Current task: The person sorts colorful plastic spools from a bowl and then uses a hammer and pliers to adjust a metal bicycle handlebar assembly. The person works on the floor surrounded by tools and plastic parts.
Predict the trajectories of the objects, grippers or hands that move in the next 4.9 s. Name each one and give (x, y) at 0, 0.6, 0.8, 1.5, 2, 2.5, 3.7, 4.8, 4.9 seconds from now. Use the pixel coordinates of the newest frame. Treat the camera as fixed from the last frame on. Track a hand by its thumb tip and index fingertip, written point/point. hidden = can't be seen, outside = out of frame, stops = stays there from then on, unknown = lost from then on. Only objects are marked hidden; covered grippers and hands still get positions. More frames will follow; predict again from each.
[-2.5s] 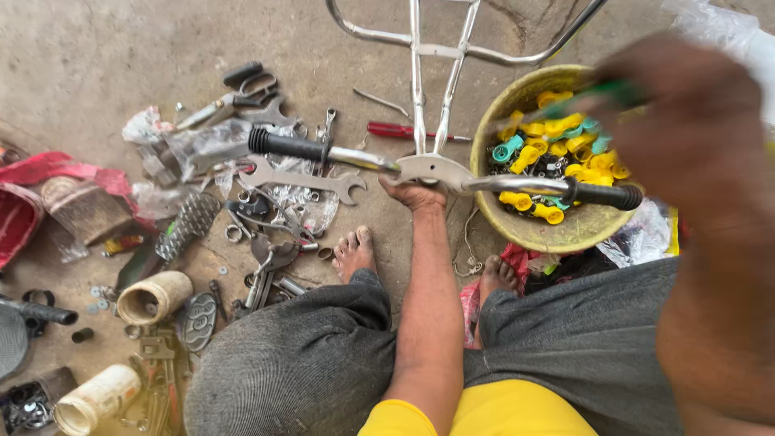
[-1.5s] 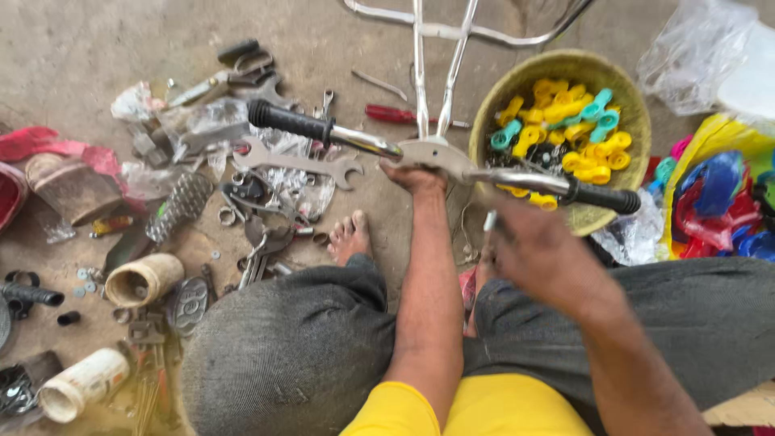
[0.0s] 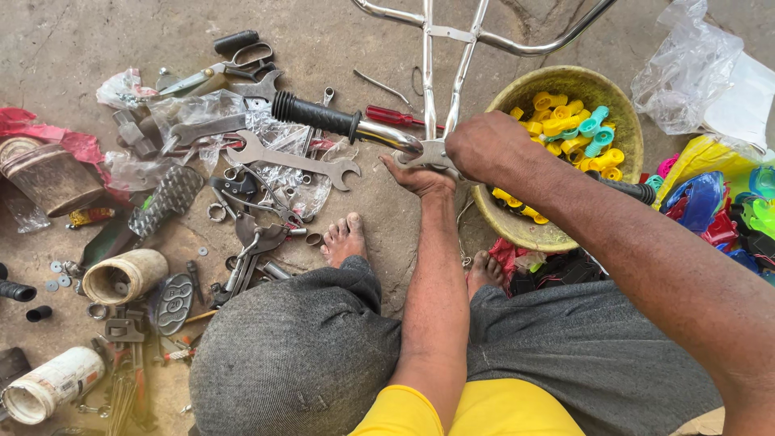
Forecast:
chrome handlebar and frame assembly: (436, 136) (445, 128) (446, 129) (452, 117) (425, 115) (446, 141) (446, 141) (443, 107) (448, 111)
ball-peen hammer with wooden handle: (148, 126) (148, 126) (148, 126) (148, 126) (148, 126) (148, 126) (543, 336) (529, 148) (518, 152)
left hand: (383, 159)/(408, 136) (390, 151)/(419, 132) (389, 149)/(420, 128) (401, 153)/(429, 126) (333, 162)/(366, 159) (202, 95)/(195, 85) outside (414, 139)/(419, 141) (413, 138)/(424, 138)
right hand: (463, 159)/(465, 157) (441, 154)/(445, 152) (447, 152)/(450, 149) (442, 155)/(451, 150) (480, 149)/(481, 131) (428, 276)/(425, 258) (555, 298)/(494, 277) (510, 177)/(517, 142) (501, 176)/(504, 150)

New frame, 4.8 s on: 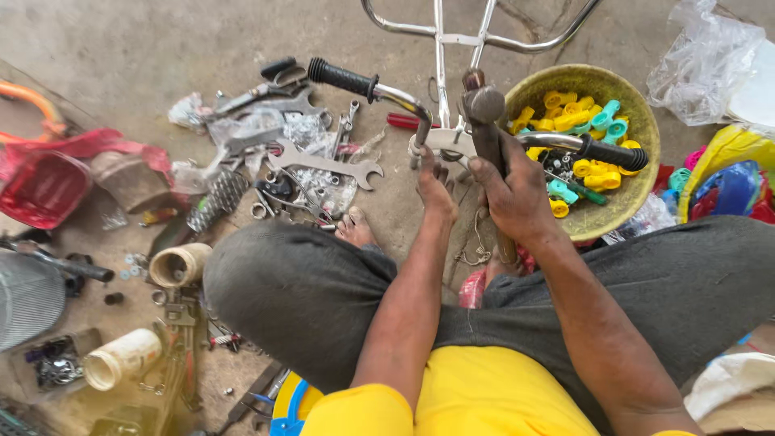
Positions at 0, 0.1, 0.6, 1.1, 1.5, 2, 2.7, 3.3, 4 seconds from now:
ball-peen hammer with wooden handle: (488, 139) (482, 144) (488, 147) (470, 154) (457, 153) (465, 152) (450, 163) (458, 111) (494, 159)
left hand: (425, 153)/(434, 157) (423, 152)/(438, 154) (431, 157)/(446, 142) (437, 145)/(455, 142) (423, 143)/(439, 135) (430, 145)/(444, 139) (428, 143)/(444, 135) (438, 142)/(455, 133) (446, 141)/(454, 139)
right hand: (475, 163)/(485, 138) (472, 164)/(479, 146) (478, 166)/(492, 144) (470, 169)/(490, 131) (459, 176)/(481, 131) (466, 174)/(484, 134) (460, 185)/(473, 144) (461, 135)/(466, 112) (487, 132)/(492, 112)

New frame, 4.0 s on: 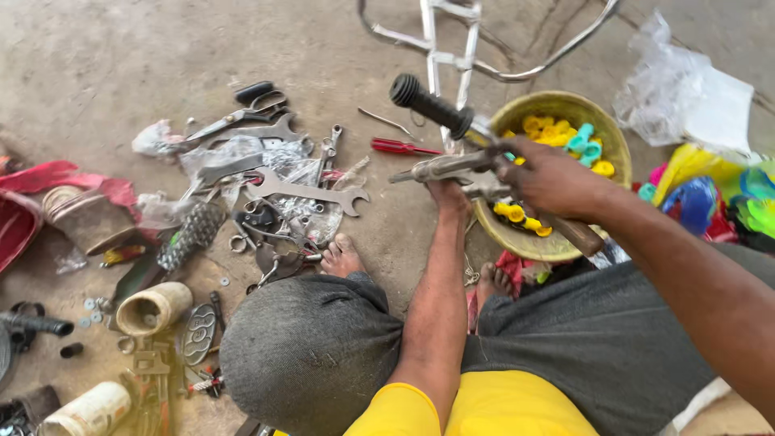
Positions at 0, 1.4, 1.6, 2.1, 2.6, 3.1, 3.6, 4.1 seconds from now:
chrome handlebar and frame assembly: (451, 148) (439, 166) (442, 154) (441, 152) (427, 133) (391, 102) (434, 111) (428, 126)
ball-peen hammer with wooden handle: (515, 188) (482, 194) (506, 184) (488, 184) (477, 214) (413, 253) (427, 259) (427, 259)
left hand: (438, 159)/(445, 158) (428, 166)/(439, 158) (427, 163)/(438, 156) (428, 161)/(441, 152) (407, 145)/(421, 141) (361, 96)/(372, 118) (466, 108)/(428, 125) (451, 183)/(457, 159)
right hand: (502, 160)/(502, 139) (489, 207)/(506, 168) (505, 215)/(525, 174) (494, 208)/(505, 172) (472, 242)/(491, 203) (419, 276)/(422, 266) (568, 254)/(632, 218) (457, 187)/(455, 174)

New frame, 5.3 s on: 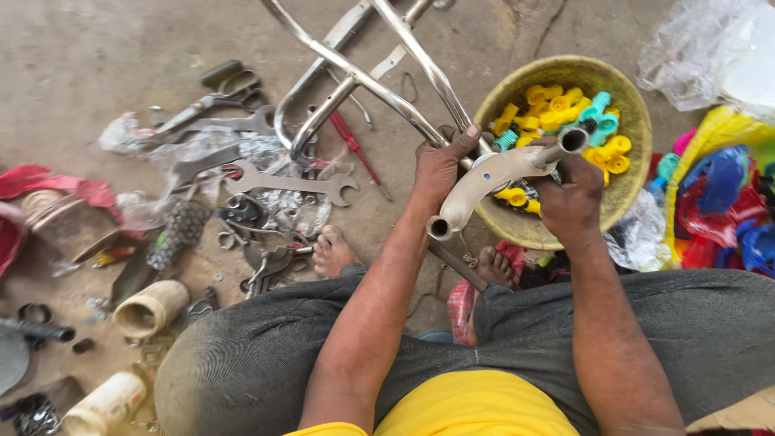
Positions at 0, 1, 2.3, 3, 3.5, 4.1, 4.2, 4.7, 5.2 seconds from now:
chrome handlebar and frame assembly: (430, 121) (440, 128) (422, 136) stops
left hand: (475, 130)/(474, 142) (469, 136)/(478, 136) (457, 138)/(468, 134) (455, 137)/(468, 136) (459, 143)/(473, 145) (467, 152)/(468, 145) (465, 153)/(468, 144) (473, 165)/(472, 140) (478, 173)/(477, 150)
right hand: (526, 171)/(529, 151) (518, 158)/(534, 149) (495, 192)/(482, 189) (526, 173)/(529, 164) (507, 161)/(510, 156) (478, 150)/(489, 144) (480, 150)/(490, 144) (490, 149)/(503, 142) (486, 148)/(500, 139)

